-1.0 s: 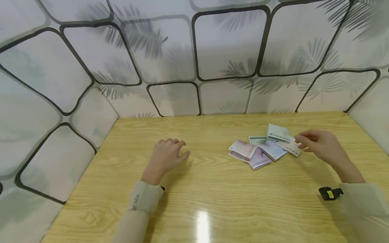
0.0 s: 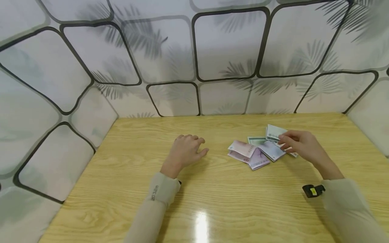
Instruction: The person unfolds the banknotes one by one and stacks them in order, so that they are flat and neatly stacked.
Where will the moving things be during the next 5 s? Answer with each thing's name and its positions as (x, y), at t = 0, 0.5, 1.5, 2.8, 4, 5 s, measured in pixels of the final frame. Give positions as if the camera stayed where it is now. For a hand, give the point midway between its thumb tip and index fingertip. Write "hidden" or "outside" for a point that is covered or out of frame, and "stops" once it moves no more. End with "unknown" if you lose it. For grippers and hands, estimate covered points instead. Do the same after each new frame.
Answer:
pink 100 banknote: (242, 151) (242, 151) (242, 151) (244, 151) (246, 138) (241, 142)
left hand: (205, 146) (214, 145) (225, 147) (236, 143) (225, 136) (218, 137)
right hand: (278, 137) (274, 140) (267, 143) (261, 147) (265, 137) (263, 139)

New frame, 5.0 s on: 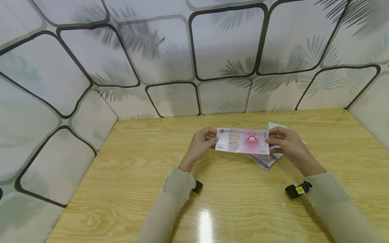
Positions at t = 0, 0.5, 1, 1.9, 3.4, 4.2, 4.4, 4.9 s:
pink 100 banknote: (242, 141) (240, 144) (236, 147) (229, 155) (222, 168) stops
left hand: (218, 136) (215, 137) (212, 140) (205, 147) (200, 160) (200, 151) (205, 148) (216, 142)
right hand: (264, 138) (262, 141) (259, 140) (251, 147) (241, 162) (260, 142) (268, 137) (283, 135)

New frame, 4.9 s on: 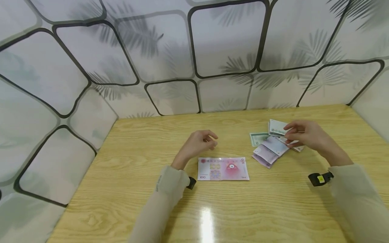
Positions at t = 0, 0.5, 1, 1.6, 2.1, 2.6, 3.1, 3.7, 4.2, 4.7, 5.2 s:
teal 50 banknote: (277, 128) (277, 128) (277, 128) (277, 128) (277, 128) (277, 128) (277, 128) (277, 128) (284, 128) (284, 126) (284, 123)
left hand: (217, 141) (226, 135) (237, 132) (245, 129) (250, 128) (256, 126) (261, 124) (266, 125) (273, 128) (270, 127) (266, 125)
right hand: (284, 133) (290, 131) (294, 131) (298, 130) (296, 129) (298, 127) (298, 128) (296, 128) (293, 129) (290, 128) (286, 125)

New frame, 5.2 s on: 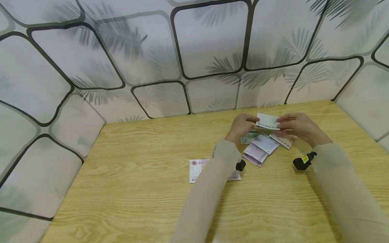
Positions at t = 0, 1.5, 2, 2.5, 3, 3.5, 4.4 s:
teal 50 banknote: (268, 122) (258, 125) (252, 125) (247, 124) (243, 127) (238, 129) (233, 135)
left hand: (255, 123) (242, 115) (232, 115) (225, 116) (220, 122) (215, 124) (208, 130)
right hand: (274, 123) (267, 119) (266, 122) (268, 123) (265, 124) (261, 126) (256, 132)

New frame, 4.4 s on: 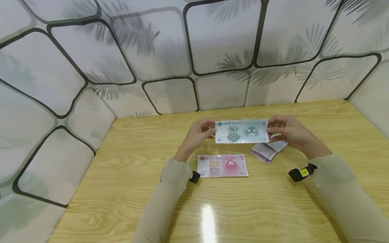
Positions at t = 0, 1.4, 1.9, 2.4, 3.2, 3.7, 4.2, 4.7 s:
teal 50 banknote: (242, 132) (232, 141) (229, 147) (228, 152) (224, 154) (223, 157) (222, 164) (224, 165)
left hand: (217, 127) (207, 138) (204, 142) (203, 146) (200, 148) (201, 151) (201, 157) (198, 156)
right hand: (265, 129) (257, 139) (253, 144) (250, 146) (244, 148) (243, 151) (243, 157) (248, 155)

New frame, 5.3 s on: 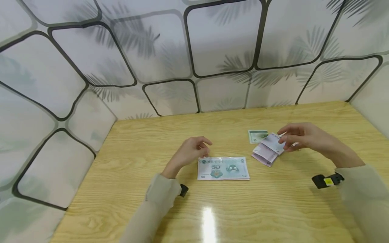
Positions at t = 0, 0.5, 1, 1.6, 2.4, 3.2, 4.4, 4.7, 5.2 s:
left hand: (210, 147) (225, 142) (235, 136) (249, 133) (262, 130) (270, 128) (279, 130) (281, 131) (284, 130)
right hand: (281, 137) (291, 137) (299, 137) (304, 138) (312, 135) (311, 131) (305, 132) stops

